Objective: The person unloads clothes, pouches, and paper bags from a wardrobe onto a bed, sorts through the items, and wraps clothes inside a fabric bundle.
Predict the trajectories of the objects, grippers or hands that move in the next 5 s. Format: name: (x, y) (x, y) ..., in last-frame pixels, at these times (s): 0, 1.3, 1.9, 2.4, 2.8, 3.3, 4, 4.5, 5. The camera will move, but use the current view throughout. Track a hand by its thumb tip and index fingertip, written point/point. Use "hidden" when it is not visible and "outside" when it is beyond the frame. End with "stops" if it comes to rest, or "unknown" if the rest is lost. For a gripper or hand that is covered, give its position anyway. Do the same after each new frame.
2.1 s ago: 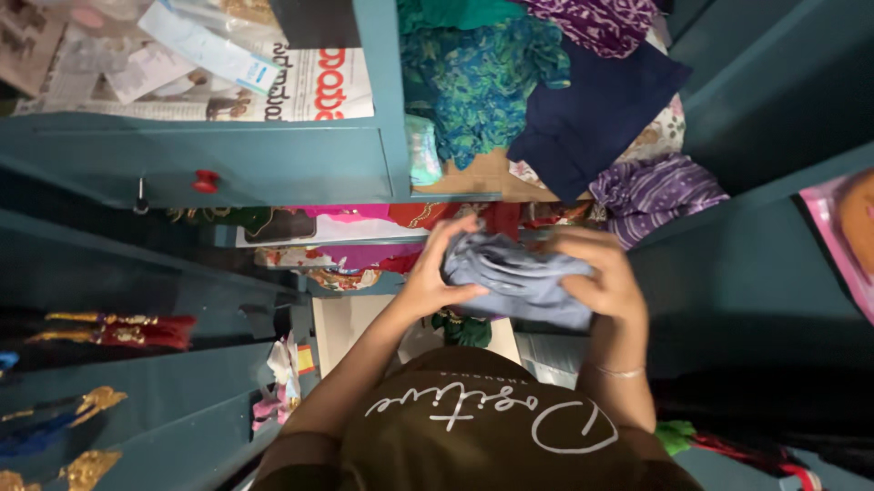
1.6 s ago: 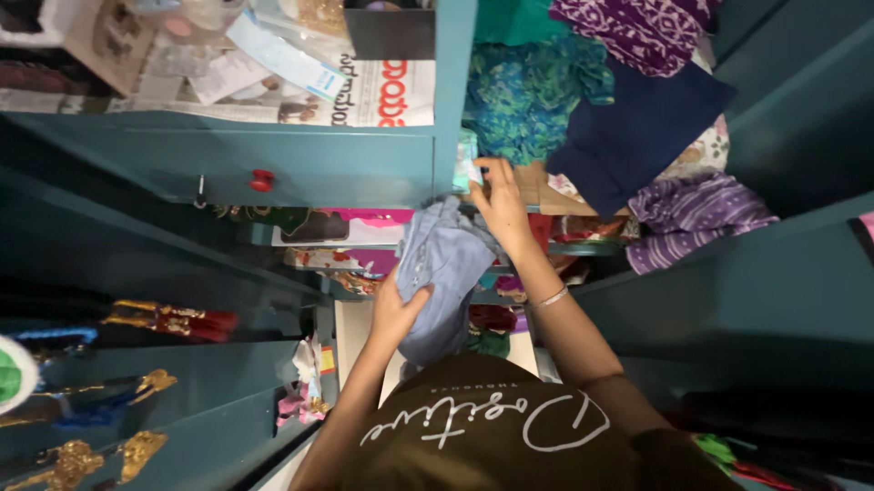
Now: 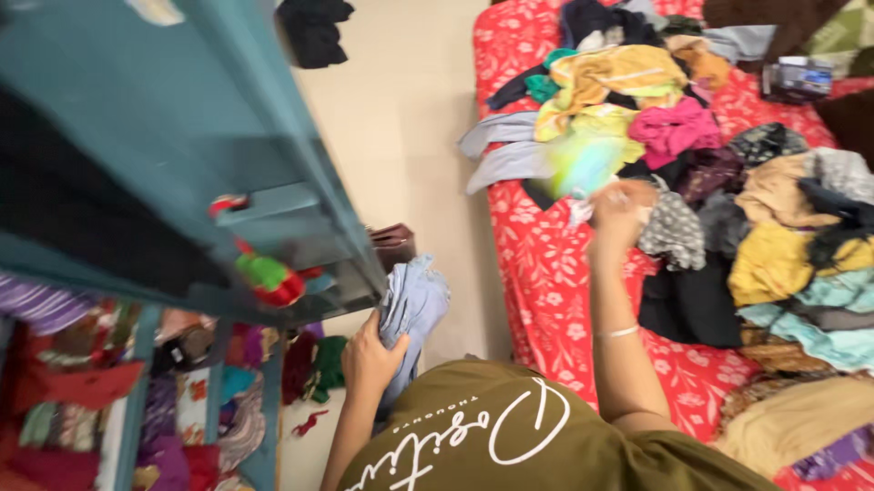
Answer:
light blue denim garment: (412, 311) (225, 395) outside (78, 490) (77, 476) outside outside outside outside
left hand: (407, 335)/(379, 307) (198, 438)/(168, 438) outside outside outside outside/(48, 485) outside outside outside
right hand: (599, 188)/(595, 194) (257, 353)/(238, 344) (7, 475)/outside outside outside outside outside outside outside

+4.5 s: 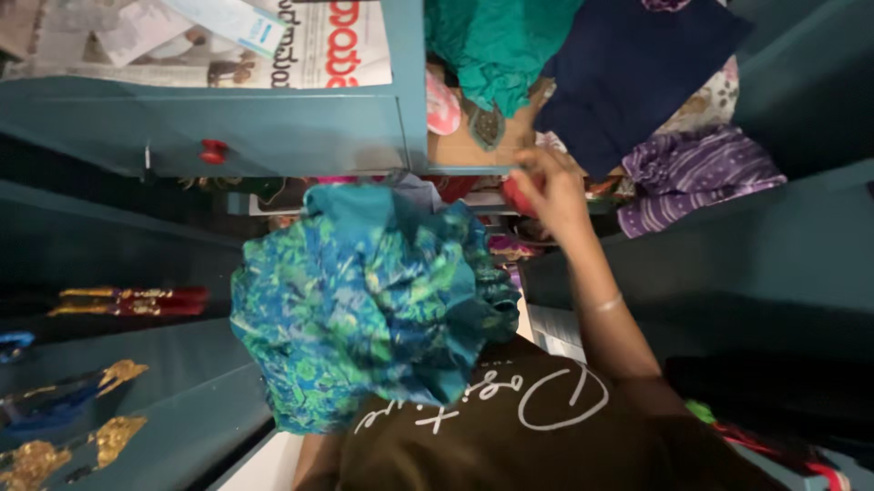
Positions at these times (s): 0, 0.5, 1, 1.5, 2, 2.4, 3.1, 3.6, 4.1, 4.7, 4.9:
light blue denim garment: (417, 188) (442, 233) (476, 290) (513, 381) outside outside outside outside outside outside outside
blue-green patterned garment: (369, 300) (397, 284) (419, 409) (312, 376) (330, 366) (380, 440) outside outside outside stops
emerald green garment: (498, 44) (498, 44) (496, 38) (565, 200) (589, 477) outside outside outside outside outside outside
left hand: (330, 314)/(357, 294) (346, 314)/(371, 297) (386, 294)/(407, 275) (428, 352)/(440, 353) (462, 475)/outside outside outside unknown
right hand: (514, 172)/(521, 158) (509, 84)/(528, 58) (544, 47)/(547, 25) (583, 133)/(588, 107) (585, 373)/(596, 347) outside outside outside outside outside outside

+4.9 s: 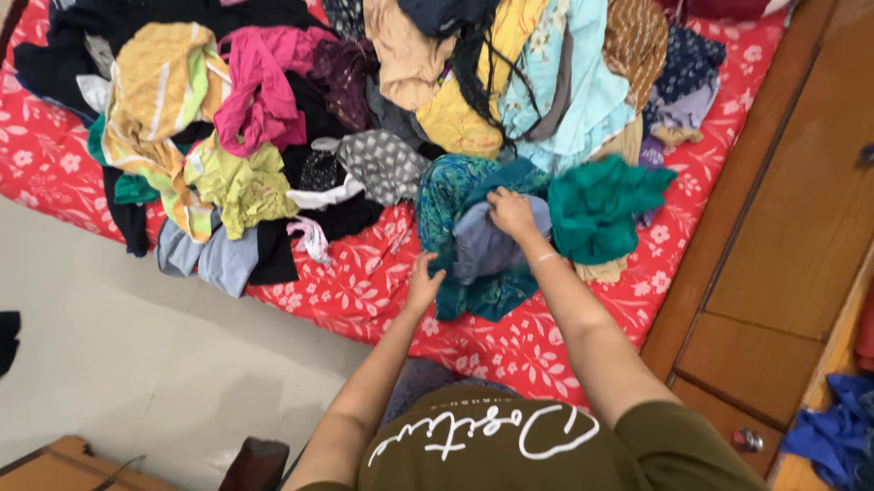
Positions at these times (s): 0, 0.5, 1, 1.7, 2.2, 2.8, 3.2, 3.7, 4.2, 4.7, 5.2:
light blue denim garment: (494, 239) (485, 55) (469, 84) stops
left hand: (446, 270)/(437, 251) (440, 198)/(433, 185) (437, 258)/(436, 246) (360, 387)/(354, 373) outside outside outside outside outside outside outside
right hand: (491, 212)/(490, 200) (511, 124)/(523, 127) (487, 257)/(489, 256) (411, 326)/(404, 322) outside outside outside outside outside outside outside

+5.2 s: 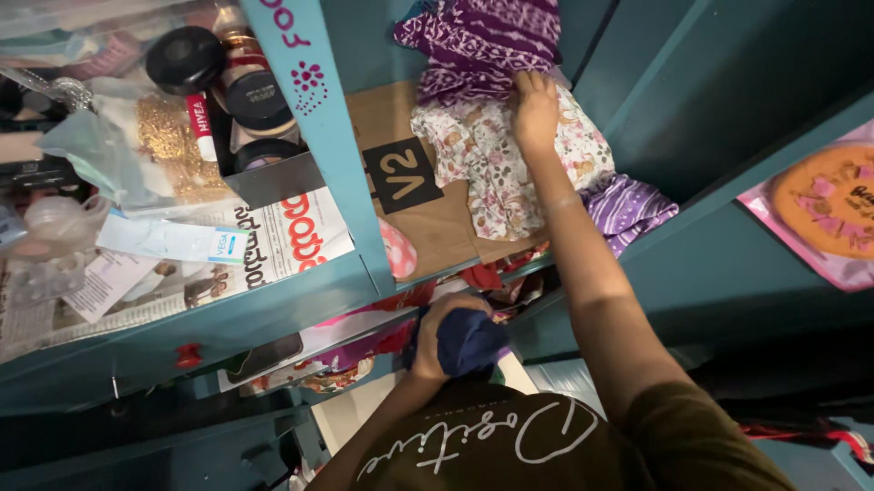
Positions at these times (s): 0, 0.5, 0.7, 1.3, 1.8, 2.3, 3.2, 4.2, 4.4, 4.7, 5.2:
navy blue garment: (464, 341) (482, 340) (488, 321) (469, 333) (462, 336) (464, 332) (562, 470) outside outside outside outside
dark purple batik garment: (485, 48) (511, 281) (518, 284) (488, 289) (481, 291) (498, 301) outside outside outside outside outside
bunch of white and purple cloths with black bag: hidden (493, 45) (493, 45) (493, 45) (494, 25) (565, 189) outside outside hidden outside outside
left hand: (485, 334)/(475, 312) (502, 330)/(491, 284) (499, 307)/(483, 275) (464, 322)/(447, 281) (457, 316)/(435, 280) (452, 304)/(438, 274) outside outside unknown
right hand: (515, 96)/(514, 79) (520, 283)/(516, 279) (522, 234)/(520, 229) (446, 93)/(479, 30) (505, 43)/(520, 14) (589, 175)/(608, 160) outside outside unknown

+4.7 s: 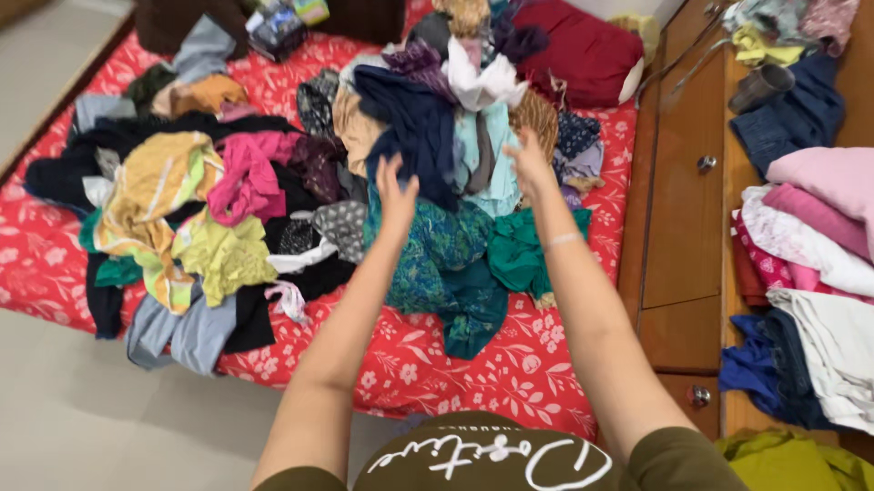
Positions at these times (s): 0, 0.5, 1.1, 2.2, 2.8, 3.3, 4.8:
left hand: (416, 179)/(398, 156) (391, 330)/(384, 316) (324, 461)/(315, 450) outside outside outside unknown
right hand: (502, 146)/(521, 124) (464, 301)/(457, 293) (403, 360)/(388, 360) outside outside unknown

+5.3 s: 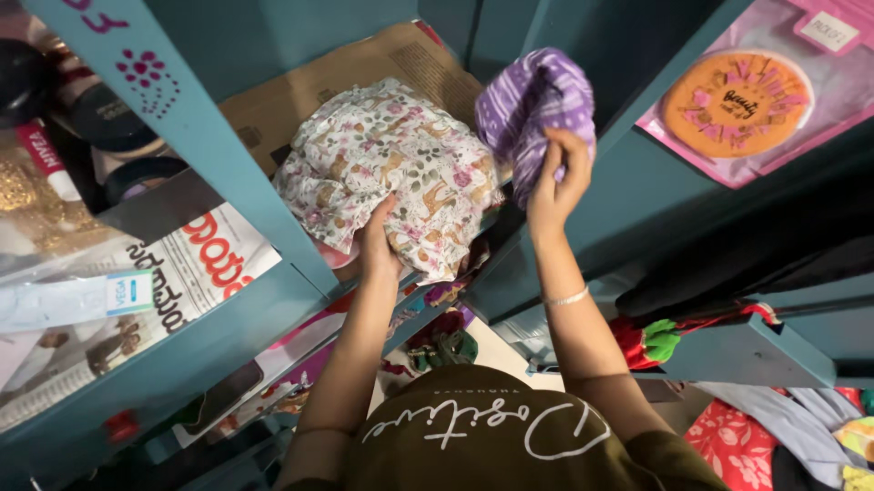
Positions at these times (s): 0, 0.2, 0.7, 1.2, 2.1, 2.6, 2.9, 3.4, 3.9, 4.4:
white floral print garment: (389, 170) (386, 189) (356, 207) (547, 305) outside outside outside outside hidden hidden
lavender striped garment: (539, 112) (493, 105) (474, 206) (665, 403) outside outside outside outside hidden hidden
left hand: (388, 199)/(393, 189) (391, 208)/(408, 200) (418, 259)/(442, 249) (537, 400)/(548, 396) outside outside outside outside outside outside
right hand: (553, 148)/(548, 141) (509, 195)/(494, 192) (490, 317)/(481, 313) outside outside outside outside outside outside outside

